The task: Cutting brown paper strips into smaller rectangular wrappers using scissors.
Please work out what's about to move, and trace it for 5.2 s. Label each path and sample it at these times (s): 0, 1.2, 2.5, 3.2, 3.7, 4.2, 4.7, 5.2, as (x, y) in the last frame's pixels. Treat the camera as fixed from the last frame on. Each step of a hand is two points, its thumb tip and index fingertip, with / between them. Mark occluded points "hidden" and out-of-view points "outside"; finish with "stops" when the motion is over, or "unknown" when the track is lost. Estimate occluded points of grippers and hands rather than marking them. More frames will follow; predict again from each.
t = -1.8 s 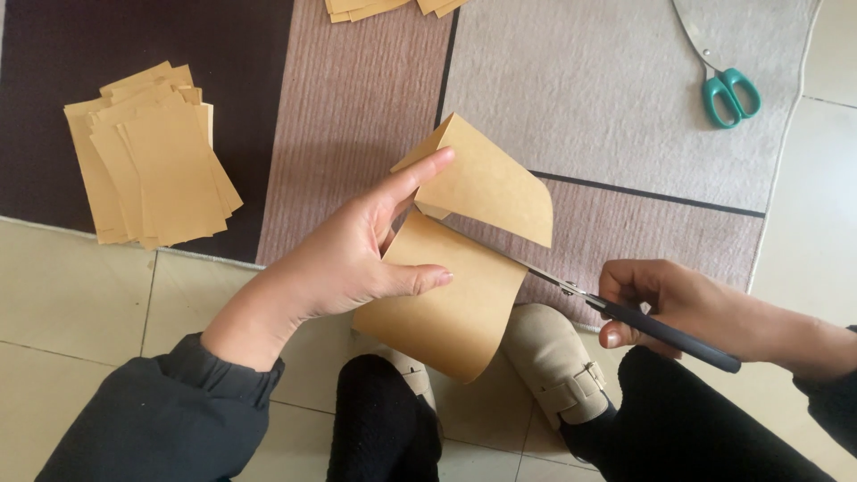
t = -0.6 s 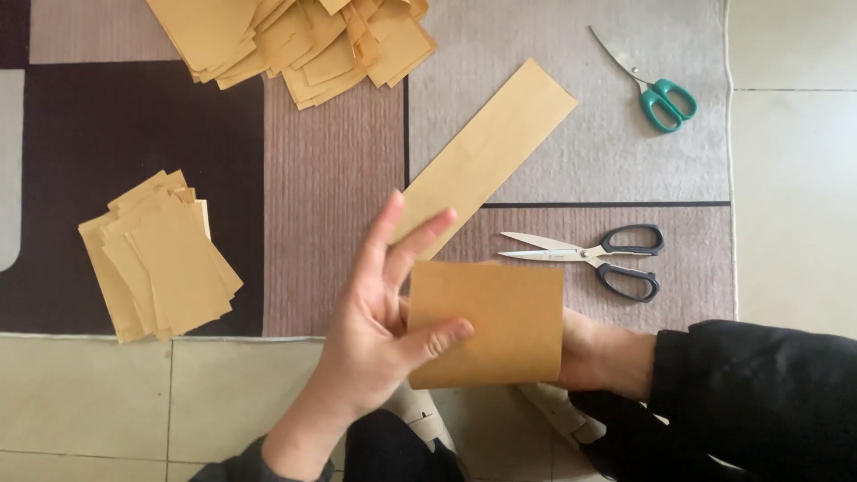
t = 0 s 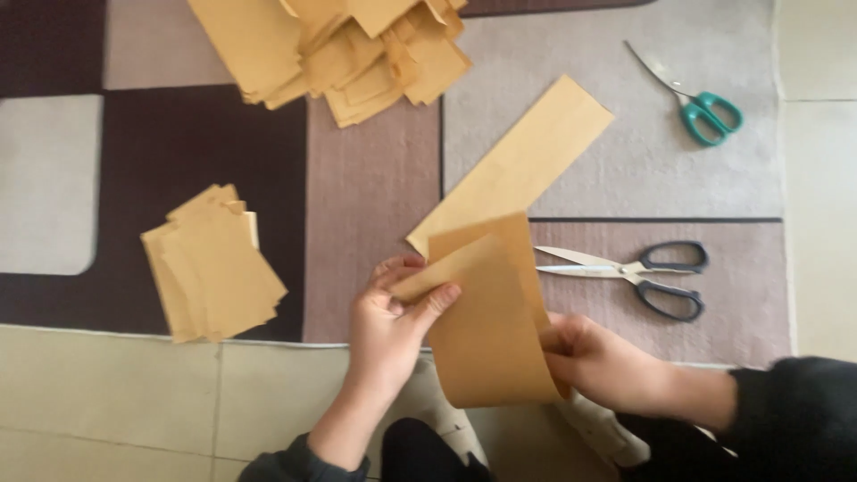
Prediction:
brown paper strip: (489, 315) (514, 360) (494, 282) (473, 294) (504, 291) (524, 313) (518, 305) (509, 277)
left hand: (450, 291)/(434, 273) (522, 335)/(506, 327) (398, 263)/(406, 263) (394, 255)/(394, 274) (475, 293)/(473, 288) (500, 314)/(497, 334) (478, 316)/(469, 320) (495, 316)/(455, 223)
right hand: (525, 360)/(525, 386) (526, 307)/(515, 294) (564, 235)/(558, 239) (556, 278)/(552, 286) (569, 284)/(537, 251) (567, 273)/(571, 281) (554, 289)/(562, 281) (578, 271)/(567, 280)

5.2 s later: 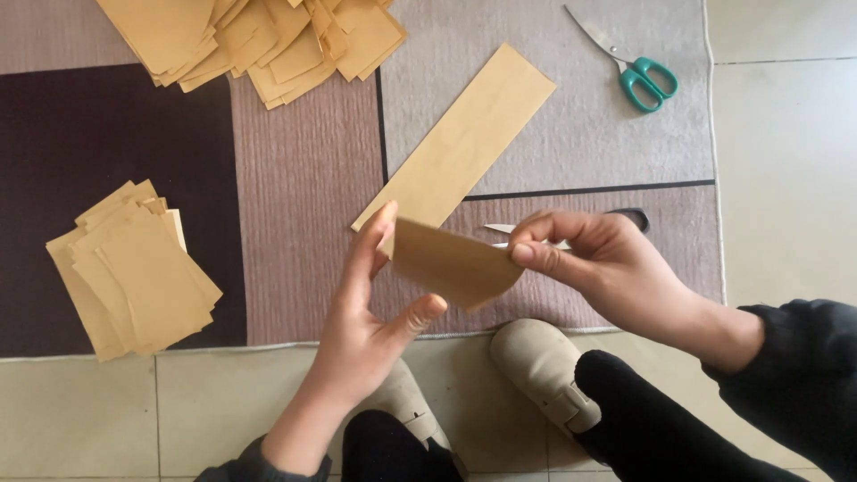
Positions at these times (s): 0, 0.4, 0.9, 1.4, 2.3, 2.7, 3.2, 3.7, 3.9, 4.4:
black-handled scissors: (589, 230) (576, 243) (579, 243) (551, 297) (515, 306) (507, 326) (504, 329) (501, 333) (505, 329) (511, 320)
brown paper strip: (449, 262) (398, 293) (371, 284) (330, 282) (372, 298) (366, 310) (373, 310) (365, 324) (375, 264) (388, 258)
left hand: (435, 305)/(388, 209) (356, 246)/(372, 258) (319, 252)/(336, 242) (282, 248)/(294, 246) (338, 270)/(355, 253) (344, 280)/(346, 282) (352, 280)/(354, 285) (352, 276)/(351, 282) (346, 264)/(321, 237) (340, 253)/(338, 244)
right hand: (519, 250)/(509, 260) (588, 254)/(576, 229) (600, 270)/(603, 229) (557, 330)/(553, 319) (553, 317)/(519, 355) (545, 339)/(508, 374) (550, 344)/(496, 367) (539, 358)/(527, 399) (537, 373)/(503, 361) (528, 368)/(539, 359)

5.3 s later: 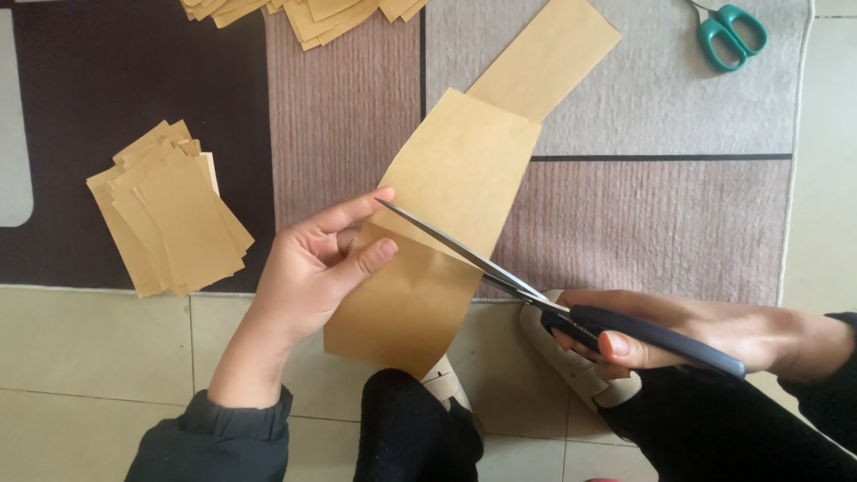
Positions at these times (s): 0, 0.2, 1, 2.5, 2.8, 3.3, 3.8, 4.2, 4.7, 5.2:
black-handled scissors: (556, 308) (556, 308) (556, 311) (555, 314) (551, 311) (552, 312) (611, 243) (631, 219) stops
brown paper strip: (431, 237) (429, 242) (425, 244) (428, 246) (432, 249) (436, 251) (415, 272) (471, 281) (498, 265) (514, 260)
left hand: (390, 248)/(390, 192) (395, 264)/(395, 195) (391, 269)/(394, 196) (393, 274)/(399, 199) (404, 275)/(410, 198) (410, 280)/(415, 202) (392, 261)/(390, 188) (462, 279)/(463, 197) (417, 216)/(380, 164) (433, 248)/(433, 194)
right hand: (602, 349)/(580, 367) (598, 348)/(578, 364) (594, 351)/(575, 361) (574, 354)/(593, 357) (564, 350)/(582, 357) (566, 355)/(582, 357) (618, 273)/(625, 237) (550, 276)/(550, 252) (560, 251)/(553, 182) (546, 236)/(526, 245)

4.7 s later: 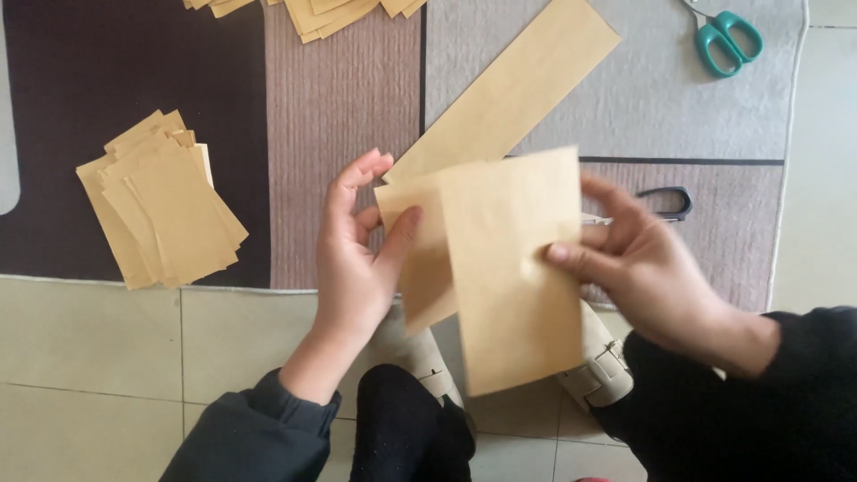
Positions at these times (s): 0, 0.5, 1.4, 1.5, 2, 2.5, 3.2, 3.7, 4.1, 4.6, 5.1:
brown paper strip: (493, 265) (509, 260) (181, 219) stops
brown paper strip: (506, 100) (506, 100) (506, 100) (506, 100) (508, 88) (544, 225) (509, 283) (528, 274) (478, 292) (480, 277) (517, 333)
left hand: (414, 212)/(378, 158) (430, 244)/(430, 191) (162, 220)/(144, 203) (233, 183)/(235, 164) (419, 212)/(404, 205) (483, 342)/(481, 327) (406, 262)/(410, 255) (440, 331)/(458, 332) (367, 257)/(384, 239) (423, 263)/(392, 222) (454, 308)/(456, 247)
right hand: (556, 250)/(550, 182) (542, 235)/(522, 244) (536, 244)/(532, 259) (537, 244)/(532, 259) (544, 242)/(539, 242) (567, 196)/(547, 231) (529, 279)/(541, 301) (569, 171)/(508, 239) (523, 276)/(527, 277) (535, 314)/(538, 267) (539, 267)/(547, 269)

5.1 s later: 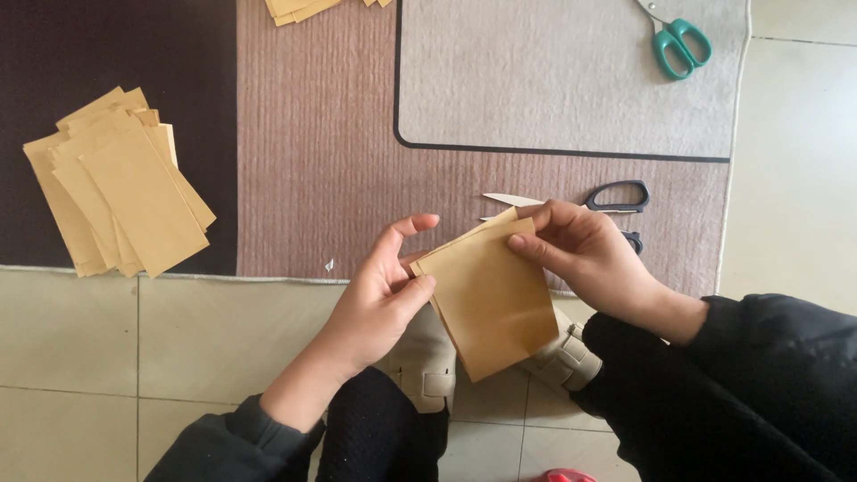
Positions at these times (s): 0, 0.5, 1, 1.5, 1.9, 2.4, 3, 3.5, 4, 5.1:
brown paper strip: (489, 292) (500, 292) (504, 299) (509, 301) (466, 263) (489, 227) (496, 234) (500, 232) (411, 188) (483, 225)
left hand: (428, 285)/(431, 226) (466, 269)/(479, 256) (465, 277)/(482, 264) (465, 282)/(480, 275) (395, 236)/(407, 239) (403, 248)/(409, 264) (410, 255)/(411, 272) (416, 256)/(418, 270) (346, 236)/(354, 244) (415, 254)/(384, 202)
right hand: (510, 244)/(518, 247) (498, 262)/(507, 257) (502, 265)/(511, 262) (502, 263)/(516, 241) (521, 286)/(526, 273) (572, 159)/(563, 172) (578, 166)/(570, 173) (580, 157)/(574, 182) (595, 234)/(595, 195) (520, 224)/(514, 226)

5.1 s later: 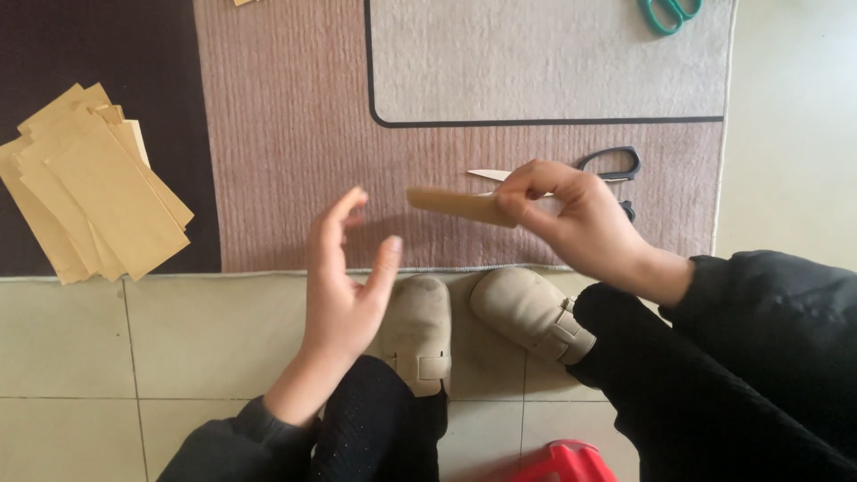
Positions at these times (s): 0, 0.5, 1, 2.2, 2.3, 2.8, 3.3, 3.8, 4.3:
black-handled scissors: (578, 174) (578, 174) (578, 174) (578, 174) (578, 174) (578, 174) (578, 174) (565, 185) (620, 186)
brown paper strip: (462, 206) (459, 248) (428, 249) (445, 243) (446, 243) (446, 253) (392, 196) (397, 222) (386, 219)
left hand: (394, 242)/(358, 189) (453, 261)/(442, 275) (420, 250)/(411, 265) (398, 234)/(379, 221) (400, 235)/(378, 215) (409, 240)/(391, 230) (373, 230)/(362, 237) (370, 240)/(362, 181) (364, 265)/(351, 170)
right hand: (502, 202)/(496, 206) (464, 254)/(462, 260) (510, 211)/(506, 191) (497, 224)/(499, 232) (498, 224)/(499, 235) (497, 225)/(499, 233) (507, 246)/(501, 161) (598, 215)/(586, 165) (641, 239)/(607, 183)

